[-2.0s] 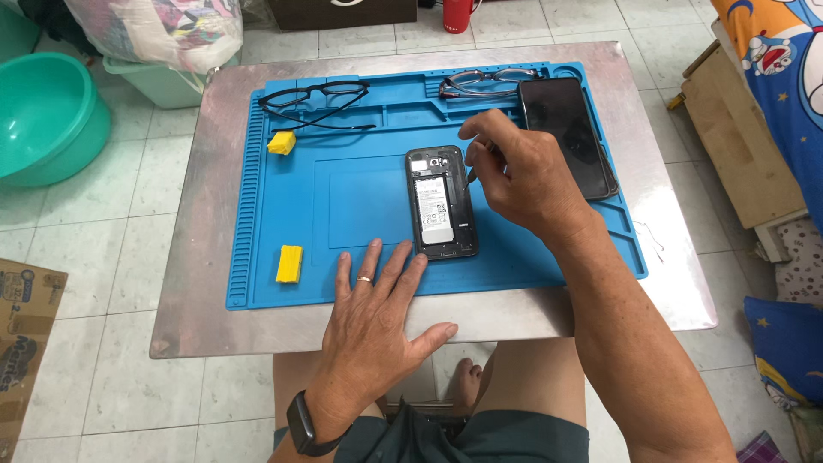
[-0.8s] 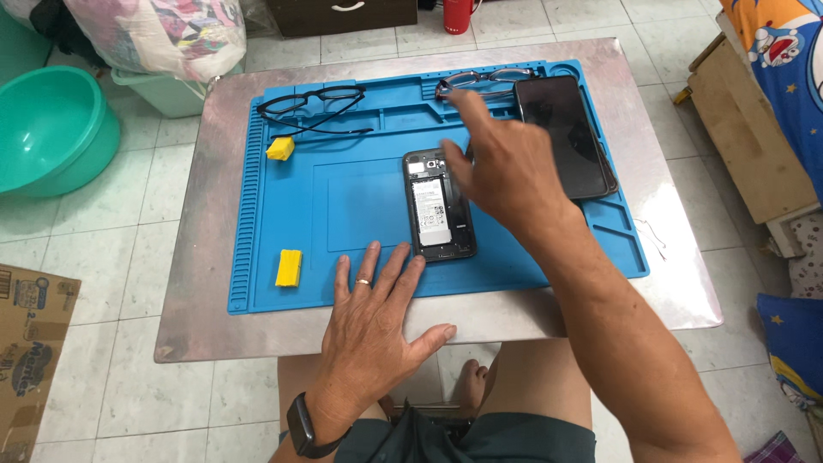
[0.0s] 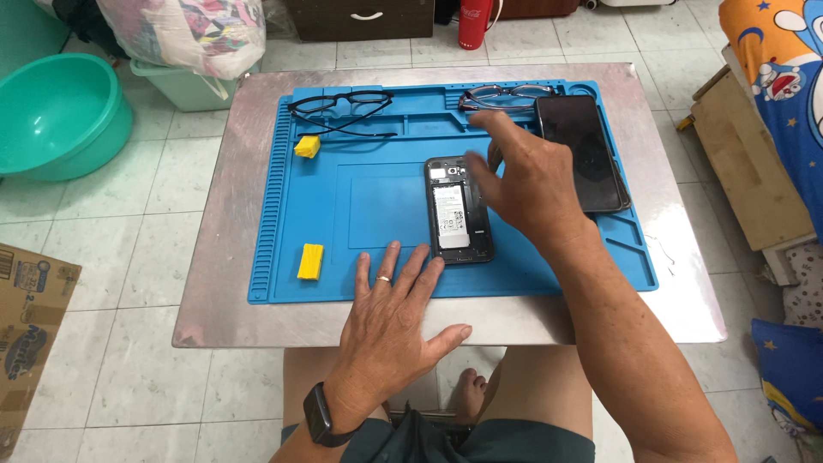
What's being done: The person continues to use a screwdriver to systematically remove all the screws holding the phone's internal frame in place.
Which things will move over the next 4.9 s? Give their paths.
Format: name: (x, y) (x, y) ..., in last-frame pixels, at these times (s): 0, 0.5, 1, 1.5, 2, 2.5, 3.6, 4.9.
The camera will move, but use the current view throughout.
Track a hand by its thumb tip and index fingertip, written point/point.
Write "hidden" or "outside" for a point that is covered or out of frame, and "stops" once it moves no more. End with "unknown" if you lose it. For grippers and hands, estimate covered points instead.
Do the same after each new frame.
small precision screwdriver: (494, 157) (502, 159) (491, 161) (494, 175) (497, 174) (502, 167) hidden (497, 168)
right hand: (472, 151)/(473, 121) (488, 155)/(473, 122) (470, 163)/(468, 113) (496, 167)/(472, 124) (487, 158)/(484, 116) (486, 168)/(479, 110) (482, 161)/(451, 123) (492, 172)/(474, 112)

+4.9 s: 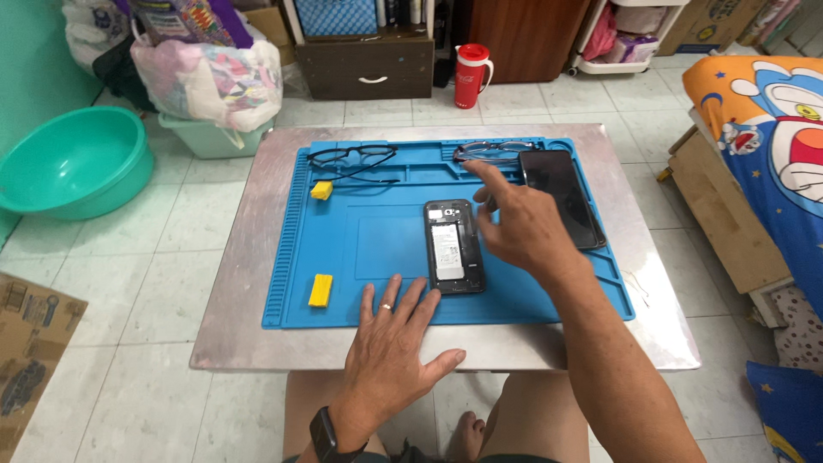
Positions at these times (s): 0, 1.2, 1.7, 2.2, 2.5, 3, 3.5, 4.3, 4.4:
small precision screwdriver: (487, 210) (492, 200) (486, 187) (473, 179) (478, 177) (479, 179) (478, 180) stops
right hand: (483, 213)/(466, 163) (481, 201)/(472, 166) (483, 174)/(476, 153) (469, 169)/(455, 151) (467, 151)/(466, 137) (476, 153)/(472, 145) (468, 159)/(466, 150) (464, 158)/(475, 148) (478, 161)/(468, 150)

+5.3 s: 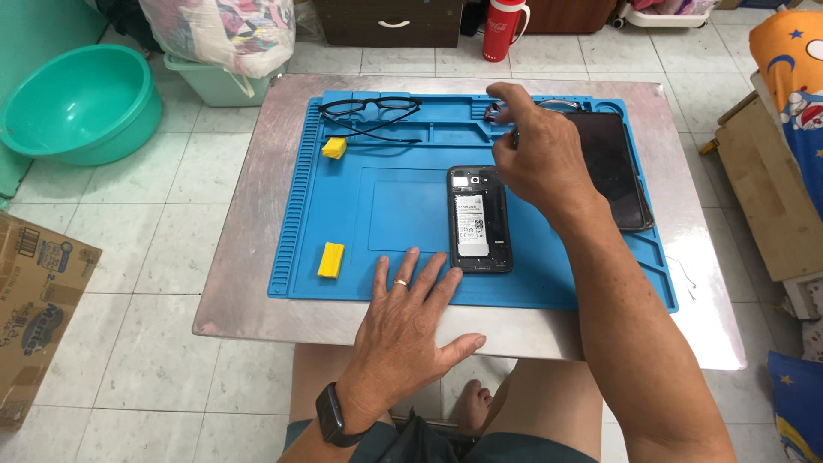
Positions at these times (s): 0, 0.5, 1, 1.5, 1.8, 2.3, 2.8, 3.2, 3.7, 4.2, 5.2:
small precision screwdriver: (512, 139) (495, 140) (505, 137) (515, 135) (514, 137) (511, 142) (512, 141) (505, 136) (503, 131) hidden hidden
left hand: (481, 340)/(457, 273) (474, 341)/(453, 284) (226, 225)/(204, 223) (180, 191)/(165, 193) (190, 173)/(179, 175) (263, 207)/(241, 221) (413, 391)/(405, 434) (465, 329)/(461, 268) (466, 320)/(453, 266) (464, 319)/(453, 270) (463, 321)/(452, 274)
right hand: (512, 138)/(492, 91) (492, 134)/(479, 85) (491, 132)/(474, 85) (519, 138)/(502, 84) (503, 134)/(502, 87) (509, 134)/(497, 94) (506, 133)/(492, 98) (484, 130)/(496, 91) (504, 145)/(490, 109) (493, 133)/(477, 94) (487, 136)/(496, 84)

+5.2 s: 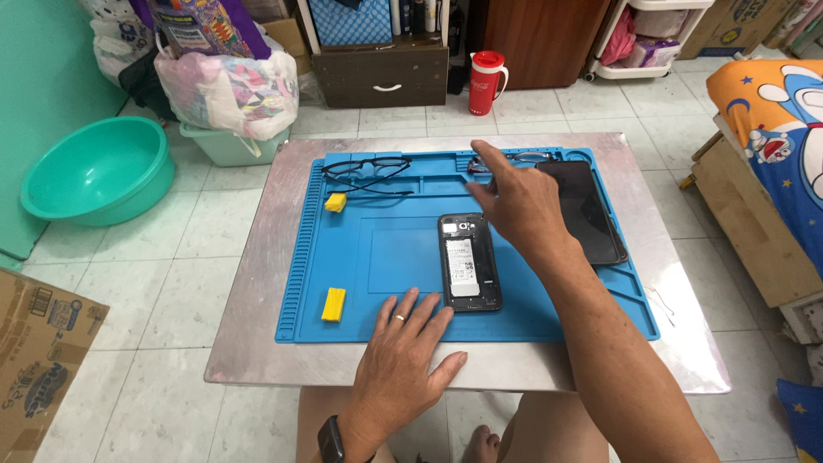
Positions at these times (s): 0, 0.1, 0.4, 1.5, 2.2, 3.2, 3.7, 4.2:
right hand: (473, 186)/(477, 143) (481, 177)/(477, 144) (486, 181)/(461, 140) (490, 174)/(483, 160) (490, 198)/(461, 147) (489, 181)/(474, 143) (489, 184)/(472, 146) (483, 182)/(481, 143)

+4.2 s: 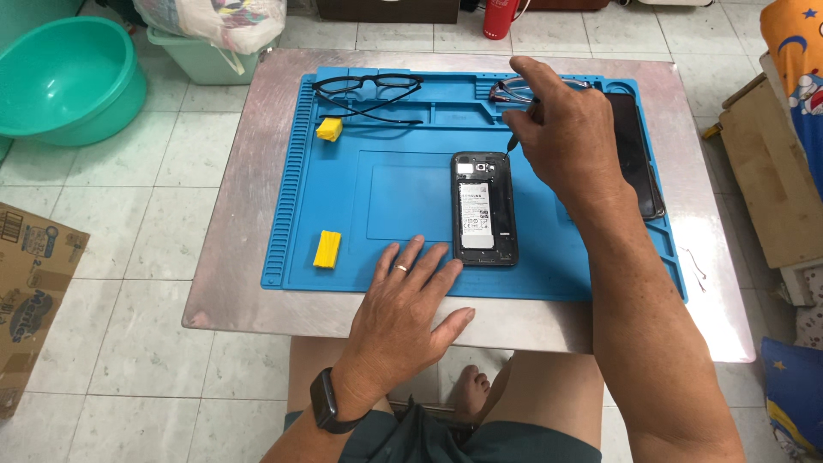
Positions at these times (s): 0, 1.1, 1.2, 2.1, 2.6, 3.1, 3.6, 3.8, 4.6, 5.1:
small precision screwdriver: (522, 127) (495, 129) (495, 130) (494, 133) (493, 133) (494, 134) (484, 138) stops
right hand: (511, 113)/(516, 60) (494, 115)/(480, 84) (490, 114)/(480, 85) (496, 121)/(480, 96) (498, 120)/(480, 96) (497, 119)/(481, 98) (490, 117)/(473, 89) (477, 103)/(491, 87) (479, 106)/(461, 79) (486, 121)/(451, 81)

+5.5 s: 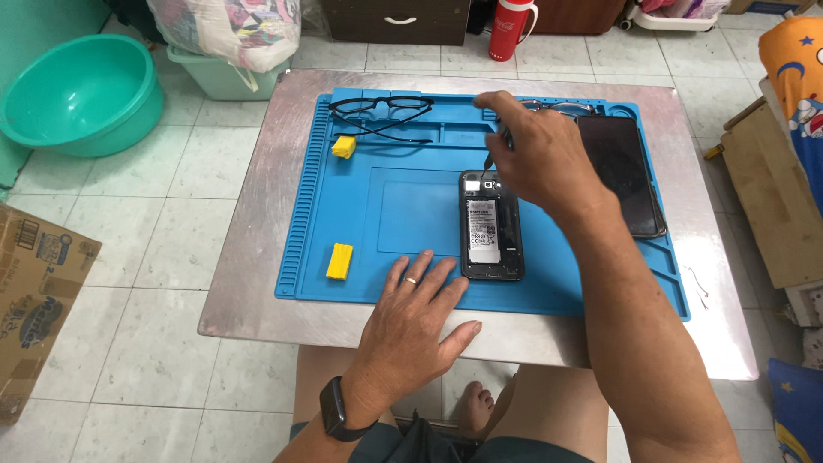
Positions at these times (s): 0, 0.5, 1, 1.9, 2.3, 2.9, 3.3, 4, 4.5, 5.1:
right hand: (495, 136)/(481, 104) (490, 144)/(481, 93) (485, 138)/(473, 100) (486, 130)/(464, 106) (484, 130)/(463, 95) (476, 126)/(461, 101) (485, 136)/(466, 96) (477, 130)/(479, 84) (492, 136)/(473, 92) (486, 138)/(466, 90)

